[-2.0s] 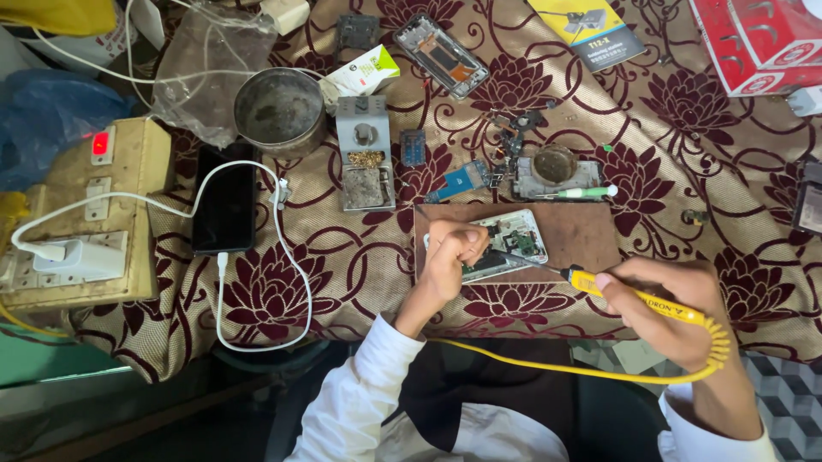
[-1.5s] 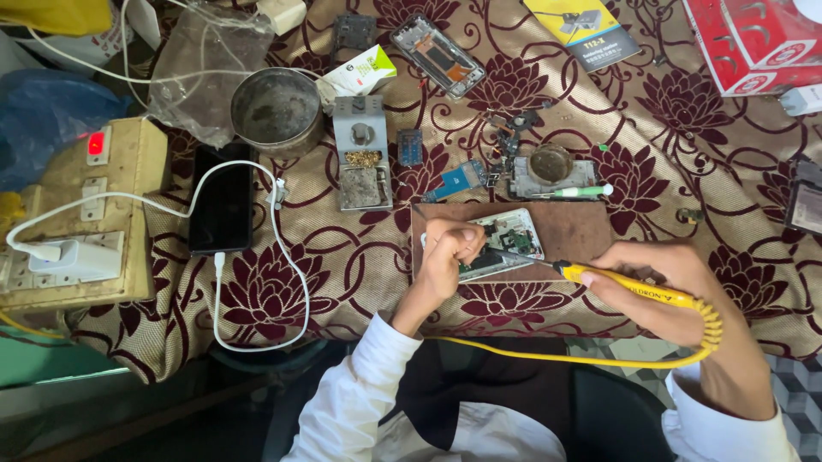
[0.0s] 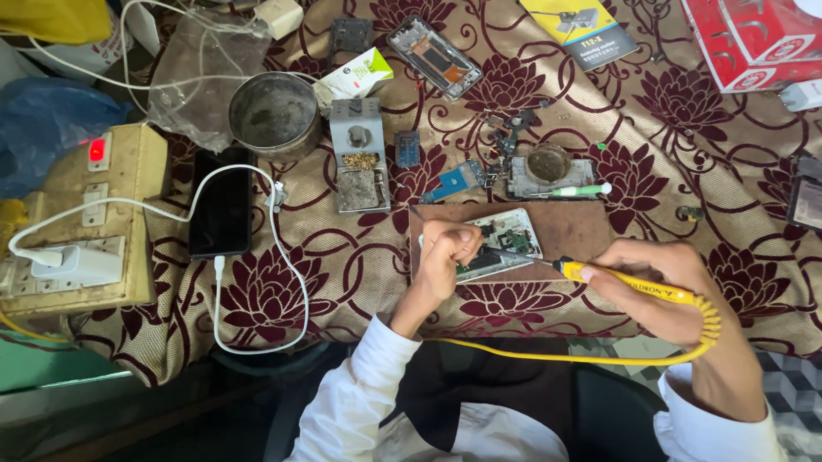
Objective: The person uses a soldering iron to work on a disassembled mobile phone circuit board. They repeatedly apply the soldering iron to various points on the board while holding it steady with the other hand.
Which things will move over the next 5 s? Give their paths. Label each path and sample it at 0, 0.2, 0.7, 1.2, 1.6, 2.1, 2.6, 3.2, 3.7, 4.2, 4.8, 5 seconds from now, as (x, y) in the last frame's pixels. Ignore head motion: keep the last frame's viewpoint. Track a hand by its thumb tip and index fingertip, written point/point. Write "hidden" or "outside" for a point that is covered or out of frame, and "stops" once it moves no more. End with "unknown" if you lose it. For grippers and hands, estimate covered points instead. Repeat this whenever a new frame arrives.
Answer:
yellow soldering iron: (596, 276) (595, 276) (596, 271) (596, 275) (596, 273) (591, 277) (592, 297) (591, 296) (589, 298) (584, 308) (589, 296) (588, 294)
right hand: (593, 281)/(595, 286) (593, 280)/(598, 289) (600, 272)/(605, 288) (595, 280)/(596, 286) (598, 277)/(602, 288) (590, 280)/(592, 288) (589, 296)/(590, 289) (589, 297)/(593, 296) (588, 299)/(590, 296) (580, 306)/(587, 303) (582, 294)/(587, 301) (586, 294)/(589, 296)

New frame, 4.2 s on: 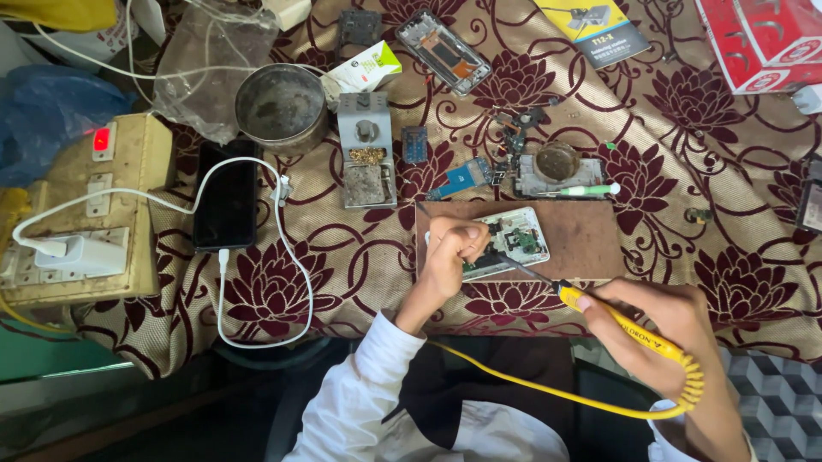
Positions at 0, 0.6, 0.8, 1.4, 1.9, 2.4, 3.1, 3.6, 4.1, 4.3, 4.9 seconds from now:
yellow soldering iron: (591, 307) (596, 295) (595, 293) (586, 314) (601, 302) (607, 291) (604, 303) (604, 302) (603, 300) (597, 302) (598, 295)
left hand: (468, 227)/(451, 249) (467, 228)/(452, 250) (470, 229)/(455, 251) (472, 232)/(455, 249) (471, 229)/(454, 250) (471, 229)/(454, 250) (460, 229)/(449, 252) (450, 228)/(440, 250) (436, 224)/(429, 247) stops
right hand: (587, 305)/(594, 303) (589, 293)/(594, 300) (593, 293)/(596, 295) (585, 308)/(589, 304) (601, 313)/(599, 290) (619, 285)/(607, 294) (615, 303)/(611, 300) (610, 304)/(606, 301) (609, 302)/(603, 297) (605, 306)/(600, 300) (604, 299)/(599, 298)

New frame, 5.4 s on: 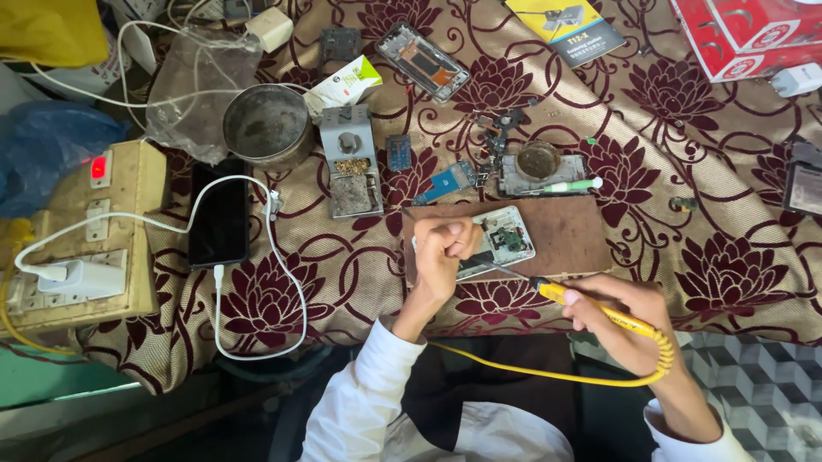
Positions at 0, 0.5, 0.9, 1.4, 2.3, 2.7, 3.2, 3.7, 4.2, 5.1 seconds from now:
yellow soldering iron: (565, 296) (579, 290) (579, 290) (582, 292) (583, 293) (579, 298) (578, 299) (576, 303) (566, 313) (575, 300)
left hand: (451, 226)/(441, 250) (431, 222)/(425, 247) (434, 226)/(428, 249) (440, 219)/(434, 245) (438, 240)/(431, 263) (441, 241)/(434, 264) (458, 258)/(448, 279) (453, 246)/(444, 267) (435, 233)/(430, 256) (429, 221)/(426, 246)
right hand: (574, 303)/(566, 291) (587, 291)/(580, 286) (587, 292)/(581, 288) (591, 293)/(584, 286) (592, 295)/(588, 289) (586, 299)/(585, 297) (587, 295)/(584, 299) (586, 300)/(583, 299) (572, 312)/(572, 308) (584, 301)/(581, 294)

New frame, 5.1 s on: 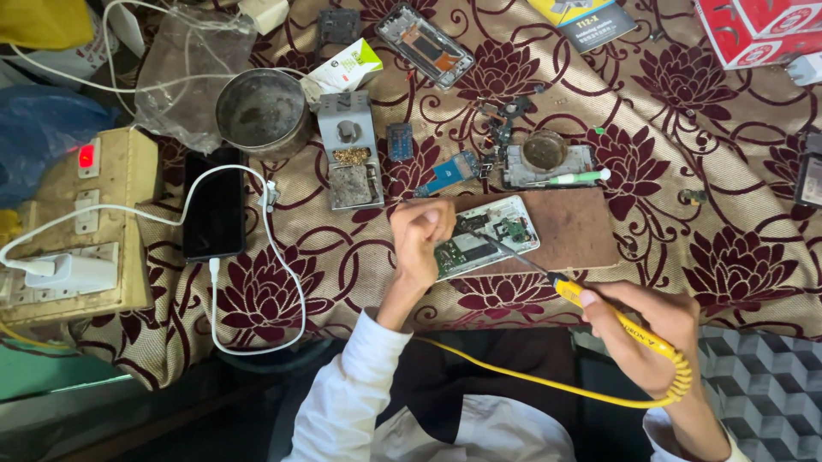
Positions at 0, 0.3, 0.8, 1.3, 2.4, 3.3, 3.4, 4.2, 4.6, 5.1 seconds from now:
yellow soldering iron: (579, 296) (578, 295) (577, 291) (577, 293) (568, 286) (580, 320) (577, 321) (568, 318) stops
left hand: (428, 215)/(425, 240) (441, 209)/(437, 233) (437, 228)/(433, 252) (440, 220)/(438, 241) (437, 225)/(437, 245) (433, 232)/(432, 255) stops
right hand: (588, 297)/(586, 290) (587, 296)/(584, 289) (587, 293)/(583, 283) (588, 294)/(583, 283) (575, 290)/(573, 275) (589, 317)/(587, 308) (587, 320)/(585, 313) (580, 312)/(577, 327) (571, 322)/(569, 314) (580, 314)/(576, 319)

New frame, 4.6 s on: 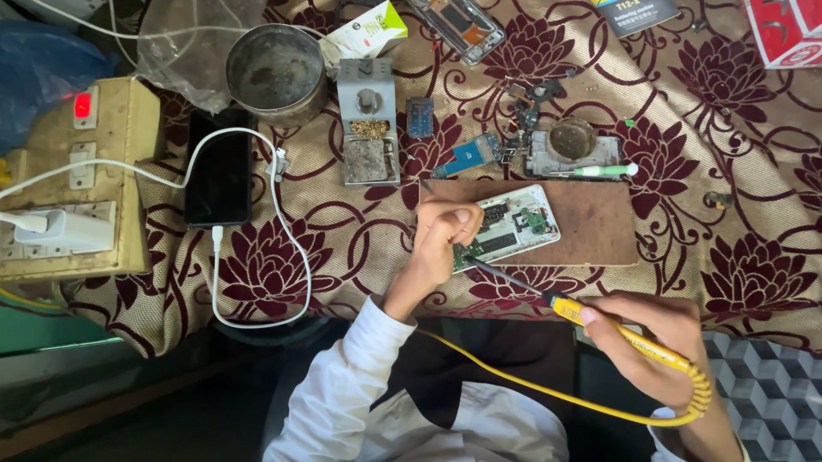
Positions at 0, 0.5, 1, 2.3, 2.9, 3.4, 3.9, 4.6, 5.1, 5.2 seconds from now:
yellow soldering iron: (582, 314) (583, 310) (581, 316) (590, 307) (592, 303) (598, 267) (590, 246) (633, 246) (617, 253) (619, 253)
right hand: (589, 317)/(587, 308) (596, 308)/(591, 312) (590, 318)/(586, 300) (600, 311)/(595, 298) (602, 308)/(594, 302) (608, 272)/(597, 257) (603, 242)/(602, 255) (648, 244)/(638, 249) (631, 249)/(620, 251) (633, 249)/(623, 253)

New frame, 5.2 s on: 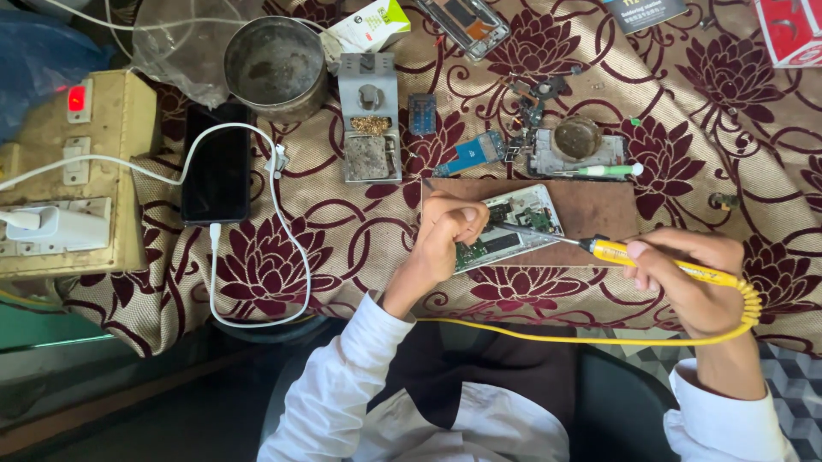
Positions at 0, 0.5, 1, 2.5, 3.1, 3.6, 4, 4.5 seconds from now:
yellow soldering iron: (622, 254) (621, 256) (619, 257) (621, 262) (607, 286) (596, 287) (592, 289) (597, 279)
right hand: (636, 251)/(626, 255) (636, 253)/(626, 257) (633, 255)/(623, 258) (635, 257)/(626, 262) (622, 286)/(614, 281) (606, 288)/(602, 283) (598, 296)/(593, 276) (611, 277)/(604, 288)

